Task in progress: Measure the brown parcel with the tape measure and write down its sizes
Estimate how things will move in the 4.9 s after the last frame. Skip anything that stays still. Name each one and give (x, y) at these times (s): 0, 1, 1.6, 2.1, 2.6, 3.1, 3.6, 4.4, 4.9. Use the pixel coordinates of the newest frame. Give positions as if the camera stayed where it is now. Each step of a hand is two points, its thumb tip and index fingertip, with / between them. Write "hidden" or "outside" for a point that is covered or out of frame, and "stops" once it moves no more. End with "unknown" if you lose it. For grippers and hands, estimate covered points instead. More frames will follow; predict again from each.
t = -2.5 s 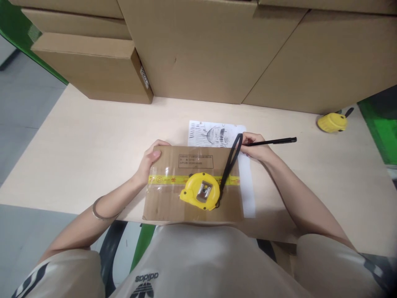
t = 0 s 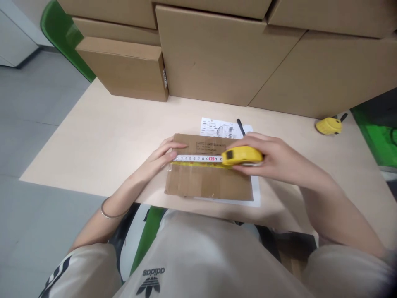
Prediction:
brown cardboard parcel with yellow tape: (210, 167) (210, 167) (210, 167) (210, 167) (210, 167) (210, 167) (220, 152) (222, 160) (222, 161)
yellow tape measure with black strap: (243, 156) (201, 158) (239, 145) (234, 122) (254, 131) (278, 143) (339, 149) (271, 151) (312, 159)
left hand: (174, 153)/(182, 147) (168, 146)/(182, 145) (217, 216)/(234, 198) (219, 221)/(235, 197) (220, 220)/(229, 192) (160, 135)/(164, 132) (180, 171)/(178, 125) (188, 190)/(185, 146) (186, 187)/(185, 148)
right hand: (235, 167)/(228, 153) (202, 165)/(188, 159) (240, 152)/(230, 149) (232, 131)/(223, 124) unknown

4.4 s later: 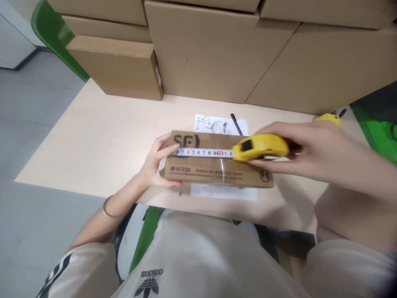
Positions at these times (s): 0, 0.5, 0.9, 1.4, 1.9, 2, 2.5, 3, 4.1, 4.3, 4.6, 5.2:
brown cardboard parcel with yellow tape: (216, 159) (217, 159) (218, 159) (204, 169) (203, 171) stops
yellow tape measure with black strap: (262, 148) (305, 156) (270, 144) (214, 97) (208, 165) stops
black pen: (237, 126) (237, 126) (237, 126) (237, 126) (237, 126) (237, 126) (246, 118) (267, 139) (265, 133) stops
left hand: (181, 189)/(176, 145) (179, 187)/(177, 147) (179, 188)/(173, 144) (159, 142)/(168, 129) (177, 139)/(179, 141) (177, 139)/(180, 139) (177, 139)/(183, 141) (175, 140)/(182, 141) (173, 138)/(184, 141) stops
right hand: (252, 164)/(253, 150) (291, 171)/(289, 155) (247, 162)/(262, 151) (190, 119)/(201, 82) (206, 154)/(210, 152) (225, 130)/(226, 135) (242, 127)/(248, 135) (232, 141)/(240, 139) (231, 140)/(240, 141) stops

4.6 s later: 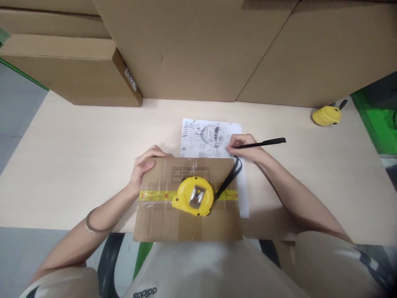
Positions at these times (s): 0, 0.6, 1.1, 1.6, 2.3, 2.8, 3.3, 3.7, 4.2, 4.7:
yellow tape measure with black strap: (194, 196) (194, 196) (194, 196) (194, 196) (194, 196) (194, 196) (194, 196) (194, 196) (194, 196) (162, 203)
black pen: (258, 144) (261, 145) (261, 144) (261, 143) (264, 145) (264, 143) (264, 143) (235, 127) (228, 138) (228, 138)
left hand: (153, 159)/(167, 160) (153, 160)/(167, 160) (153, 159)/(167, 160) (153, 159)/(167, 160) (154, 160)/(167, 161) (153, 160)/(167, 160) (153, 160)/(166, 160) (153, 160)/(166, 159) (130, 175)/(157, 166) unknown
right hand: (223, 151)/(232, 150) (224, 150)/(233, 150) (225, 150)/(234, 149) (227, 150)/(235, 149) (227, 151)/(237, 150) (227, 151)/(238, 150) (229, 150)/(238, 149) (228, 139)/(246, 148) (202, 200)/(201, 162) (155, 219)/(146, 174)

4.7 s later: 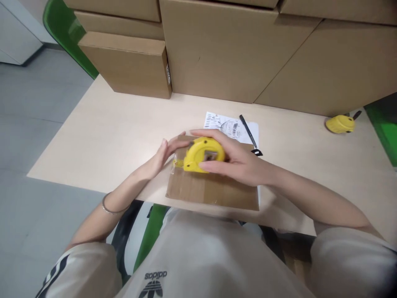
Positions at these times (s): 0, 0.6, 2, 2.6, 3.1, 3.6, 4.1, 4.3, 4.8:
brown cardboard parcel with yellow tape: (213, 172) (213, 172) (213, 172) (213, 172) (213, 172) (213, 172) (221, 162) (222, 157) (216, 164)
yellow tape measure with black strap: (205, 156) (269, 160) (208, 165) (251, 153) (252, 134) (318, 154) (361, 168) (366, 142) (186, 136)
right hand: (197, 168)/(190, 137) (251, 170)/(247, 150) (208, 169)/(190, 167) (248, 158)/(235, 152) (244, 141)/(238, 138) (290, 163)/(294, 151) (360, 173)/(333, 156) (335, 153)/(341, 132) (185, 147)/(184, 133)

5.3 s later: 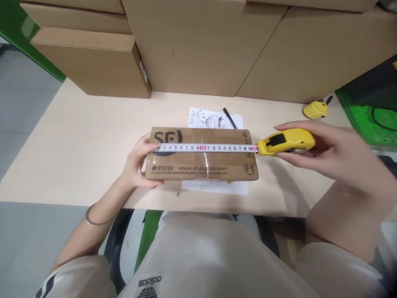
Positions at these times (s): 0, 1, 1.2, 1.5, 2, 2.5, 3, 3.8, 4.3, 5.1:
brown cardboard parcel with yellow tape: (202, 155) (194, 175) (194, 163) stops
yellow tape measure with black strap: (287, 142) (202, 151) (201, 159) (202, 154) stops
black pen: (231, 120) (231, 120) (231, 120) (231, 120) (265, 118) (257, 122) stops
left hand: (162, 190)/(156, 147) (160, 139)/(175, 138) (165, 137)/(169, 138) (167, 138)/(168, 135) (164, 139)/(167, 135) stops
right hand: (281, 156)/(275, 130) (194, 158)/(186, 139) (193, 160)/(190, 149) (235, 118)/(238, 125) (230, 131)/(237, 132) (220, 135)/(231, 135) (222, 136)/(232, 136) (222, 135)/(233, 137) stops

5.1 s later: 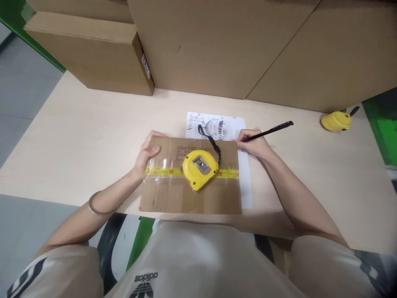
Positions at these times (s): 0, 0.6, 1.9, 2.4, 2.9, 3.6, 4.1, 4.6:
yellow tape measure with black strap: (200, 169) (200, 169) (198, 169) (144, 162) (267, 167) (148, 170) (220, 208) (212, 122)
black pen: (267, 132) (267, 132) (228, 139) stops
left hand: (160, 146)/(164, 141) (160, 146)/(164, 141) (142, 149)/(167, 147) (132, 142)/(164, 147) (154, 157)/(164, 146) (132, 149)/(157, 150) (191, 232)/(200, 216) (203, 238)/(214, 211)
right hand: (228, 143)/(241, 144) (229, 143)/(242, 144) (198, 189)/(190, 153) (142, 174)/(138, 150) (249, 177)/(255, 160) (160, 173)/(141, 164) (222, 209)/(209, 207) (209, 128)/(198, 116)

